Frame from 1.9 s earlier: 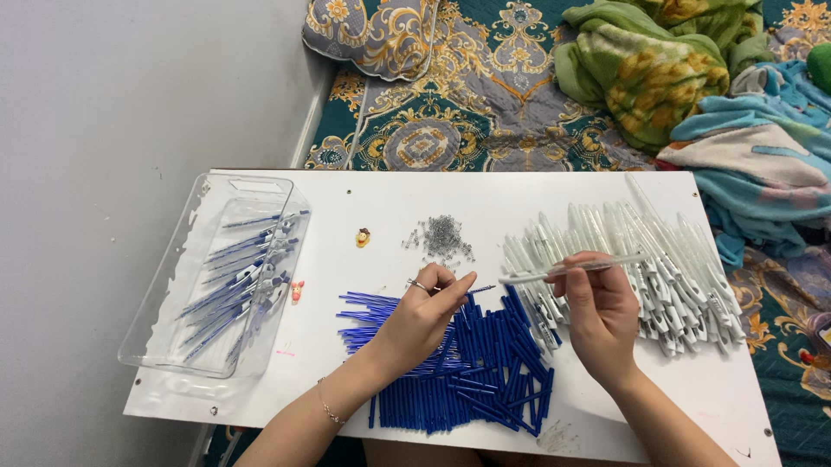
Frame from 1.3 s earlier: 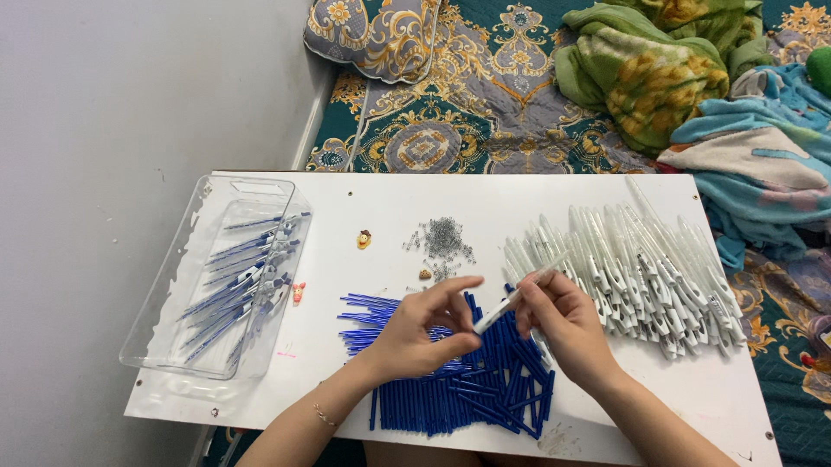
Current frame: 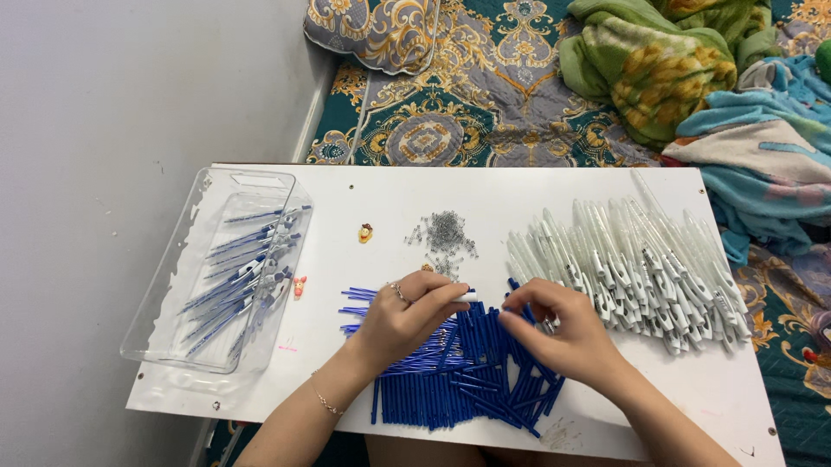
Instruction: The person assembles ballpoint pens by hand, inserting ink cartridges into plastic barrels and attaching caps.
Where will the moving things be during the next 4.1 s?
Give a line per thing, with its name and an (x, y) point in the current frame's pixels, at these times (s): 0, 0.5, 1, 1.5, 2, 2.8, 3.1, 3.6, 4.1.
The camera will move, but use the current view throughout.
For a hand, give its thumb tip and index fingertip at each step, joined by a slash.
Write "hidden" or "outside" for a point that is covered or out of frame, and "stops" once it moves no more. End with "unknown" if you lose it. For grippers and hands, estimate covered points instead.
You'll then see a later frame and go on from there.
clear pen barrel with white clip: (454, 296) (446, 300) (478, 326) (484, 340) (477, 336) (468, 361) (468, 357) (244, 219) hidden
dark blue plastic tube: (523, 305) (535, 317) (465, 298) (449, 289) hidden hidden hidden hidden hidden
left hand: (463, 302)/(464, 287) (449, 307)/(443, 295) (474, 332)/(465, 314) (483, 343)/(471, 322) (472, 333)/(461, 318) (467, 362)/(462, 330) (470, 361)/(467, 314) (223, 261)/(227, 249) (335, 265)/(353, 262)
right hand: (504, 317)/(509, 318) (552, 323)/(550, 310) (477, 292)/(471, 275) (460, 293)/(441, 276) (446, 308)/(432, 306) (452, 318)/(445, 323) (457, 316)/(435, 307) (536, 303)/(527, 278) (507, 300)/(508, 296)

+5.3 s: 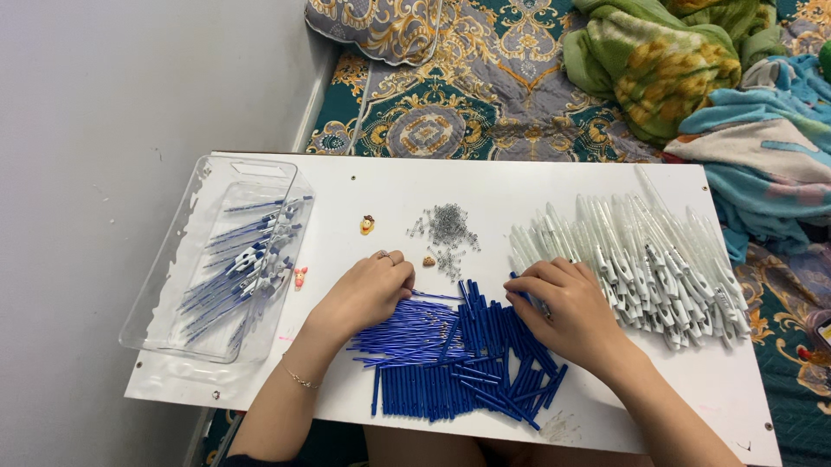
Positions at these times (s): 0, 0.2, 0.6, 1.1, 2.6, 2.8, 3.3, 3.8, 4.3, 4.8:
thin blue ink cartridge: (423, 294) (425, 296) (466, 322) (469, 301) (480, 299) (482, 298) (493, 312) (499, 307) hidden hidden
clear pen barrel with white clip: hidden hidden hidden hidden hidden (554, 286) (564, 271) (553, 276) (547, 276) (464, 334)
left hand: (409, 292)/(403, 290) (423, 285)/(424, 284) (479, 327)/(479, 321) (452, 286)/(454, 285) (486, 310)/(490, 299) (487, 315)/(491, 302) (492, 327)/(501, 314) (492, 333)/(503, 305) (480, 326)/(489, 291) (477, 324)/(496, 295)
right hand: (513, 296)/(510, 292) (508, 297)/(502, 287) (477, 333)/(473, 328) (479, 334)/(469, 328) (528, 295)/(538, 295) (539, 281)/(542, 282) (588, 261)/(572, 261) (578, 265)/(563, 262) (570, 264)/(555, 260) (509, 296)/(493, 309)

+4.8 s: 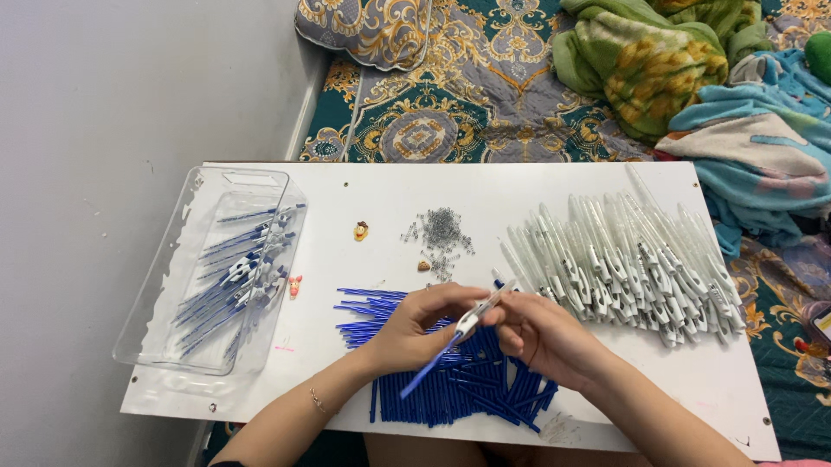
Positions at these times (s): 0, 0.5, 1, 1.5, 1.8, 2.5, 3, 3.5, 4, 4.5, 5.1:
clear pen barrel with white clip: (457, 335) (431, 293) (453, 303) (475, 326) (473, 327) (474, 333) (469, 333) (439, 321) (416, 300) (407, 288) (416, 283)
dark blue plastic tube: hidden (511, 301) (516, 273) (446, 280) (436, 281) (434, 289) (442, 283) (443, 283) (443, 283) (443, 283) (452, 271)
left hand: (469, 324)/(487, 295) (428, 286)/(443, 278) (458, 305)/(457, 294) (471, 333)/(468, 317) (475, 332)/(475, 315) (471, 334)/(474, 317) (480, 334)/(480, 319) (467, 322)/(461, 314) (424, 291)/(414, 288) (405, 287)/(395, 279) (418, 286)/(410, 275)
right hand: (502, 296)/(486, 309) (507, 302)/(513, 294) (519, 280)/(519, 272) (452, 286)/(437, 252) (435, 295)/(428, 269) (437, 295)/(429, 285) (444, 294)/(440, 280) (433, 310)/(430, 313) (474, 320)/(458, 332) (468, 282)/(465, 282) (459, 273)/(459, 262)

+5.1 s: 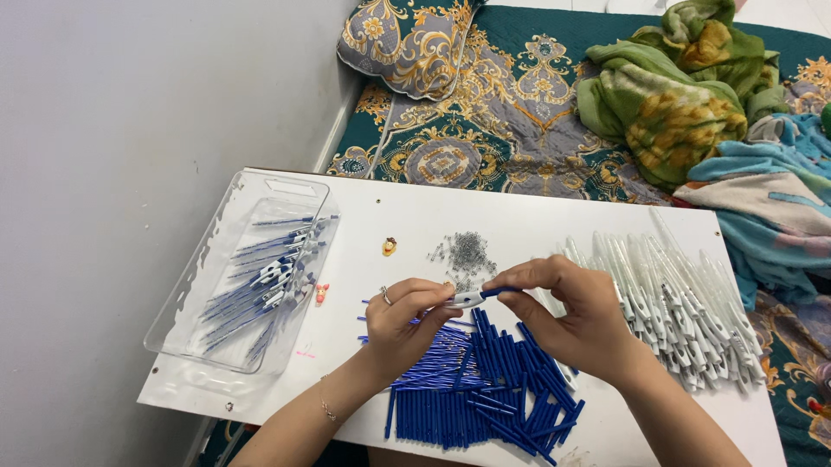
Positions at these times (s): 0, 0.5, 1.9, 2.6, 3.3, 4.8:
clear pen barrel with white clip: (458, 300) (453, 294) (458, 309) (459, 304) (464, 318) hidden
dark blue plastic tube: (499, 291) (502, 285) (480, 310) (483, 300) hidden hidden
left hand: (460, 303)/(454, 291) (455, 296)/(449, 288) (457, 309)/(446, 306) (455, 309)/(446, 298) (467, 331)/(464, 308) (404, 306)/(407, 305)
right hand: (504, 293)/(507, 283) (521, 285)/(520, 277) (519, 311)/(488, 316) (490, 309)/(487, 293) (512, 310)/(488, 314) (542, 309)/(543, 300)

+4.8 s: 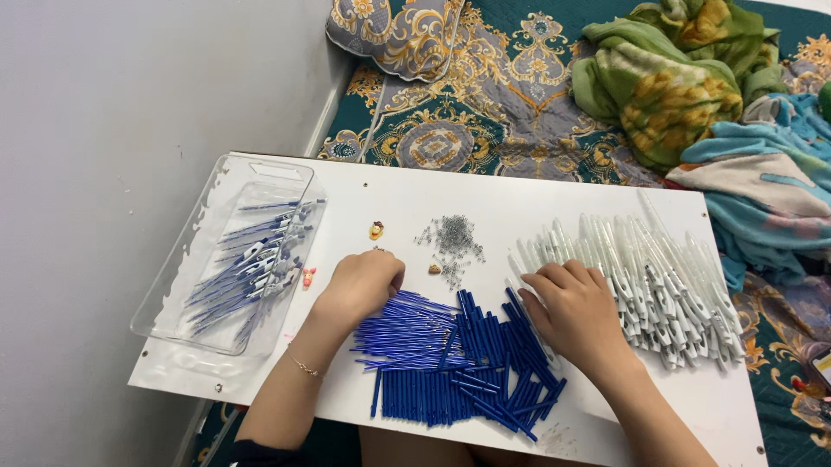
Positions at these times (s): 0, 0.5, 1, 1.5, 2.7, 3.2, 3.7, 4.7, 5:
thin blue ink cartridge: (393, 293) (409, 274) (437, 264) (457, 279) (476, 304) (470, 297) (469, 312) (433, 266) (458, 284)
small metal spring: hidden hidden hidden hidden (489, 310) (489, 312) (489, 315) (507, 290) (493, 289)
left hand: (389, 291)/(393, 290) (439, 275)/(447, 256) (444, 265)/(444, 264) (468, 281)/(472, 279) (487, 299)/(488, 295) (488, 309)/(484, 297) (480, 302)/(483, 307) (441, 267)/(438, 265) (467, 285)/(466, 280)
right hand: (526, 293)/(527, 284) (518, 293)/(519, 284) (517, 295)/(517, 285) (488, 300)/(485, 278) (494, 310)/(489, 310) (497, 312)/(494, 312) (498, 314)/(491, 320) (521, 301)/(509, 292) (507, 293)/(500, 291)

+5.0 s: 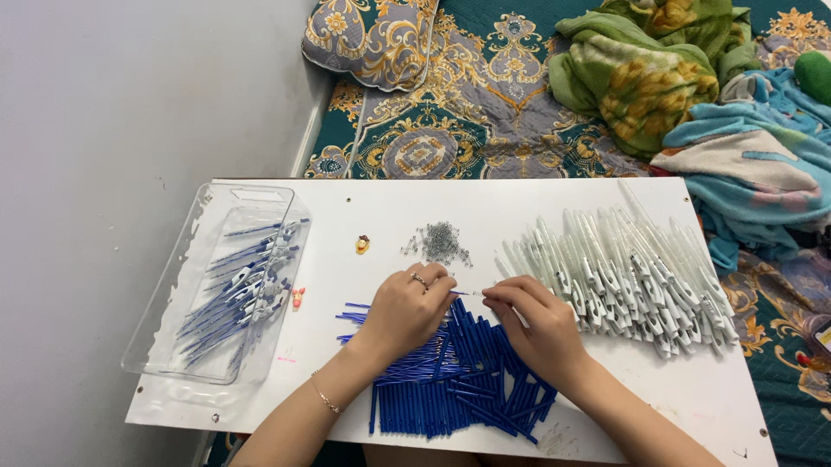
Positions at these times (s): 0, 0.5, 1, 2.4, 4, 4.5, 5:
thin blue ink cartridge: (444, 291) (443, 295) (454, 284) (465, 295) hidden hidden hidden
small metal spring: (476, 293) (471, 298) (472, 276) hidden hidden hidden hidden
clear pen barrel with white clip: hidden hidden hidden (524, 274) (435, 299) (422, 305) (463, 272)
left hand: (452, 291)/(452, 286) (457, 295)/(449, 292) (442, 300)/(458, 294) (465, 302)/(479, 285) (414, 313)/(424, 318) (434, 303)/(430, 282) (470, 277)/(470, 259)
right hand: (490, 295)/(482, 294) (485, 304)/(482, 293) (515, 275)/(513, 264) (543, 267)/(536, 265) unknown

